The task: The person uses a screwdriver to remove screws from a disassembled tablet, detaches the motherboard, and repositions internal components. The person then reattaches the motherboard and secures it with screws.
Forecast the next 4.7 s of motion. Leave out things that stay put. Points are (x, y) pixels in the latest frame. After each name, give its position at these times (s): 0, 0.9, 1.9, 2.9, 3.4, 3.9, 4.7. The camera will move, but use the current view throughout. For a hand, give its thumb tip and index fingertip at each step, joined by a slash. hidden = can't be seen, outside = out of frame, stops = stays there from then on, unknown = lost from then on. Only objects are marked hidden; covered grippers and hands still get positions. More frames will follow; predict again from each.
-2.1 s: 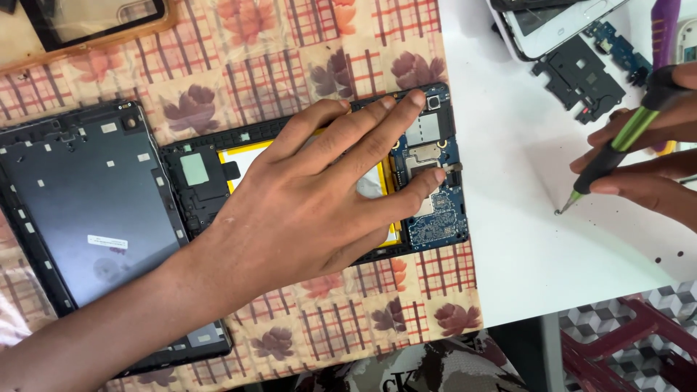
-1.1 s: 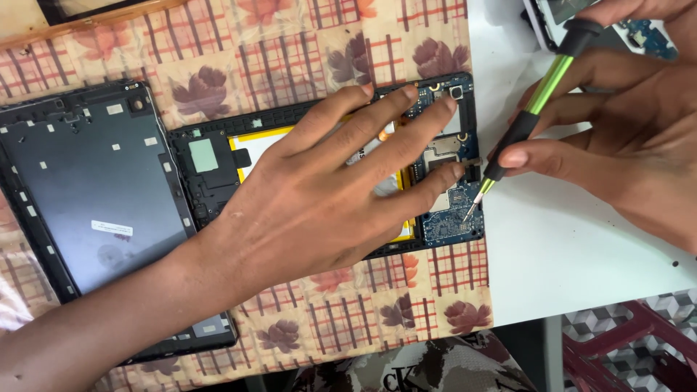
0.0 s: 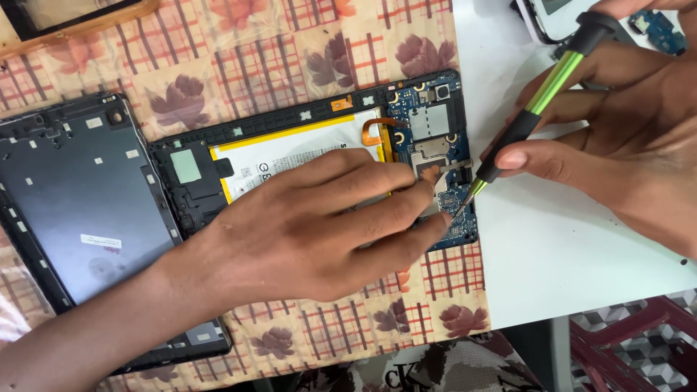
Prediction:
green and black screwdriver: (534, 110) (541, 124) (532, 132) (557, 191) (559, 194) (556, 274) (548, 294)
tiny screw: (452, 220) (480, 206) (470, 213) (460, 229) (457, 225) (456, 226) hidden
left hand: (408, 237)/(434, 220) (416, 248)/(416, 226) (417, 241)/(445, 214) (415, 235)/(449, 217) (403, 235)/(442, 213) (414, 257)/(430, 222) (413, 240)/(425, 228)
right hand: (511, 152)/(525, 95) (531, 158)/(536, 64) (520, 174)/(520, 114) (531, 222)/(524, 189) (533, 225)/(530, 189) (540, 264)/(551, 248) (495, 273)/(463, 242)

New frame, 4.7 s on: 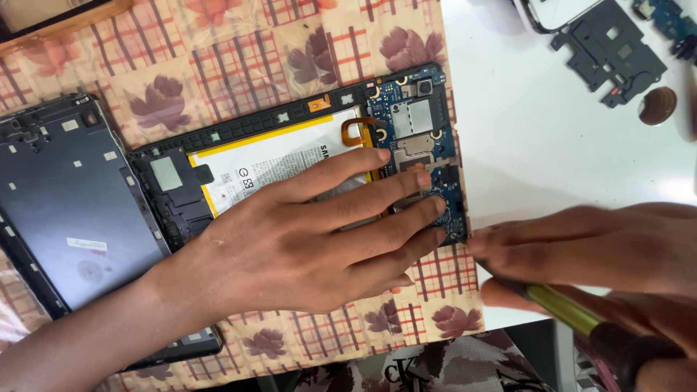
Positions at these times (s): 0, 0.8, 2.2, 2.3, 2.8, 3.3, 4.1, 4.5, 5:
green and black screwdriver: (555, 305) (543, 298) (539, 320) (536, 313) (542, 303) (553, 309) hidden hidden hidden
left hand: (409, 245)/(421, 233) (384, 232)/(384, 221) (378, 229)/(390, 214) (382, 226)/(395, 210) (378, 218)/(422, 196) (349, 169)/(384, 112) (378, 193)/(398, 169) (385, 192)/(395, 165) (380, 194)/(393, 165)
right hand: (497, 282)/(467, 247) (593, 327)/(508, 255) (592, 349)/(503, 267) (626, 365)/(513, 272) (641, 335)/(548, 274) (606, 327)/(487, 243) (575, 56)/(541, 29) (542, 48)/(509, 22) (533, 34)/(500, 13)

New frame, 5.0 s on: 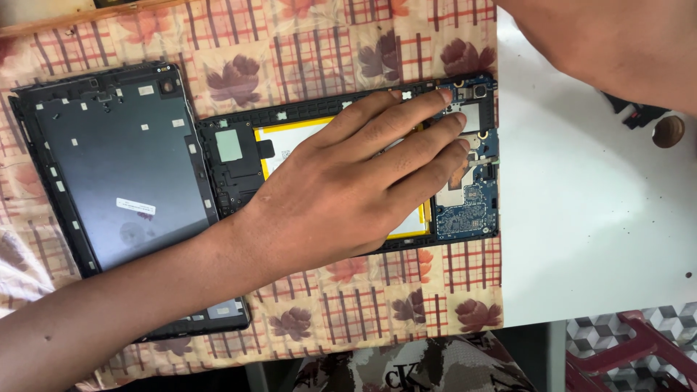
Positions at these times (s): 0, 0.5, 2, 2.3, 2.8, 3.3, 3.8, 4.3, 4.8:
green and black screwdriver: hidden hidden (609, 9) (613, 6) (627, 10) (626, 21) (658, 22) (644, 38) (585, 102)
opened tablet with battery and blue motherboard: (353, 173) (353, 173) (353, 173) (353, 173) (353, 173) (365, 173) (372, 178) (384, 171) (410, 106)
left hand: (424, 178)/(442, 151) (433, 180)/(451, 150) (442, 178)/(439, 142) (433, 180)/(445, 147) (424, 180)/(447, 145) (416, 199)/(451, 147) (414, 242)/(470, 194) (418, 323)/(447, 209) (312, 195)/(401, 173)
right hand: (571, 53)/(537, 36) (573, 45)/(539, 32) (584, 41)/(548, 32) (588, 36)/(567, 20) (594, 42)/(589, 4) (586, 53)/(589, 14) (624, 43)/(612, 21) (610, 69)/(607, 29) (588, 136)/outside

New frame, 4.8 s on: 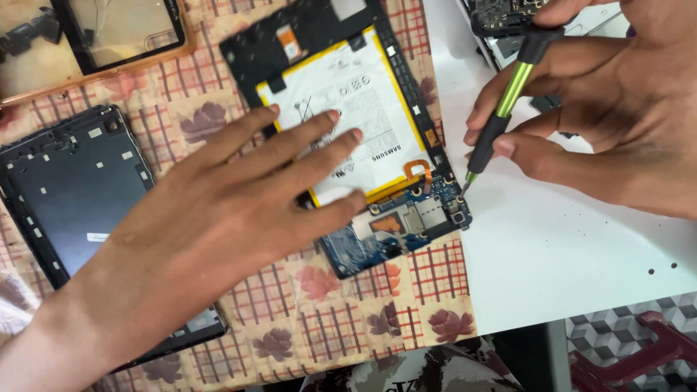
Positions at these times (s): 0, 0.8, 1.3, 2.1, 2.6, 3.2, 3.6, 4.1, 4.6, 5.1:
green and black screwdriver: (502, 112) (518, 87) (511, 97) (505, 105) (507, 101) (482, 124) (474, 115) stops
opened tablet with battery and blue motherboard: (346, 128) (342, 121) (339, 122) (337, 120) (334, 120) (340, 117) (338, 122) stops
left hand: (271, 215)/(350, 188) (408, 316)/(447, 246) (414, 303)/(428, 242) (409, 277)/(438, 222) (407, 290)/(432, 217) (399, 234)/(383, 150) (366, 200)/(375, 124) (350, 181)/(416, 127) (393, 209)/(417, 163) (370, 159)/(396, 158)
right hand: (515, 142)/(524, 18) (511, 115)/(491, 89) (501, 128)/(490, 103) (499, 137)/(491, 114) (502, 123)/(505, 108) (499, 134)/(496, 65) (471, 229)/(456, 191) (483, 232)/(460, 193) (479, 238)/(463, 206) (471, 238)/(455, 206)

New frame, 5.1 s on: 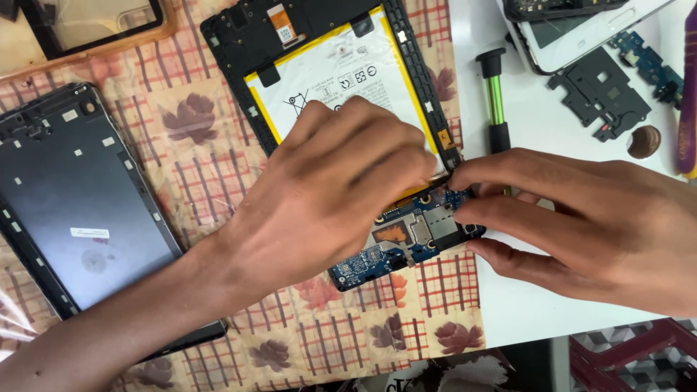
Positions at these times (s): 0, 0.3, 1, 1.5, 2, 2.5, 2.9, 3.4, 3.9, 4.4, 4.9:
green and black screwdriver: (499, 124) (499, 124) (499, 124) (499, 124) (499, 124) (499, 124) (514, 124) (523, 124) (540, 281) (429, 276) (440, 267)
opened tablet with battery and blue motherboard: (344, 124) (335, 128) (325, 126) (324, 127) (324, 128) (321, 130) (340, 155) (338, 165) (350, 117) (361, 112) (364, 112)
left hand: (382, 165)/(411, 167) (392, 169)/(422, 126) (386, 167)/(409, 123) (368, 182)/(405, 129) (412, 230)/(456, 217) (396, 182)/(412, 125) (374, 207)/(440, 169) (325, 303)/(413, 196) (321, 217)/(391, 181) (293, 191)/(334, 167) (298, 197)/(335, 170)
right hand: (488, 250)/(472, 215) (497, 238)/(476, 203) (515, 222)/(463, 191) (502, 229)/(485, 189) (523, 205)/(486, 198) (513, 201)/(502, 181) (522, 200)/(524, 166) (559, 165)/(596, 38) (497, 284)/(493, 229) (516, 233)/(428, 252) (523, 249)/(447, 243)

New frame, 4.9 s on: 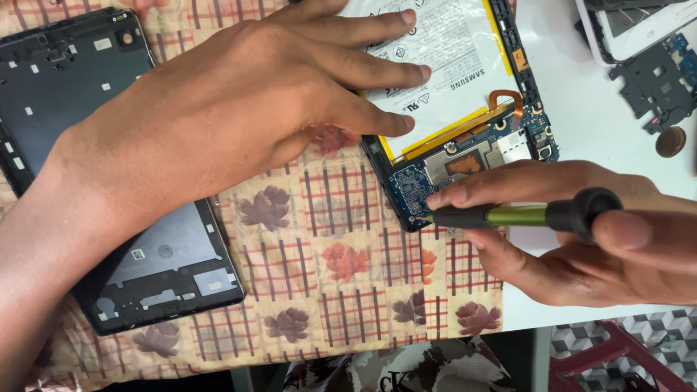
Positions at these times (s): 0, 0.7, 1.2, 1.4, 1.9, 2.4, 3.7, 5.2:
green and black screwdriver: (512, 217) (465, 247) (482, 227) (485, 218) (501, 243) (519, 232) (467, 241) (667, 118)
left hand: (340, 154)/(384, 129) (342, 159)/(394, 134) (341, 151)/(380, 135) (341, 155)/(390, 136) (315, 168)/(375, 150) (345, 224)/(371, 216) (361, 208)/(398, 201) (394, 210)/(423, 191)
right hand: (569, 216)/(474, 218) (495, 271)/(455, 219) (485, 255)/(483, 233) (482, 260)/(499, 227) (486, 303)/(456, 264) (519, 259)/(490, 223) (509, 307)/(430, 225) (617, 132)/(585, 129)

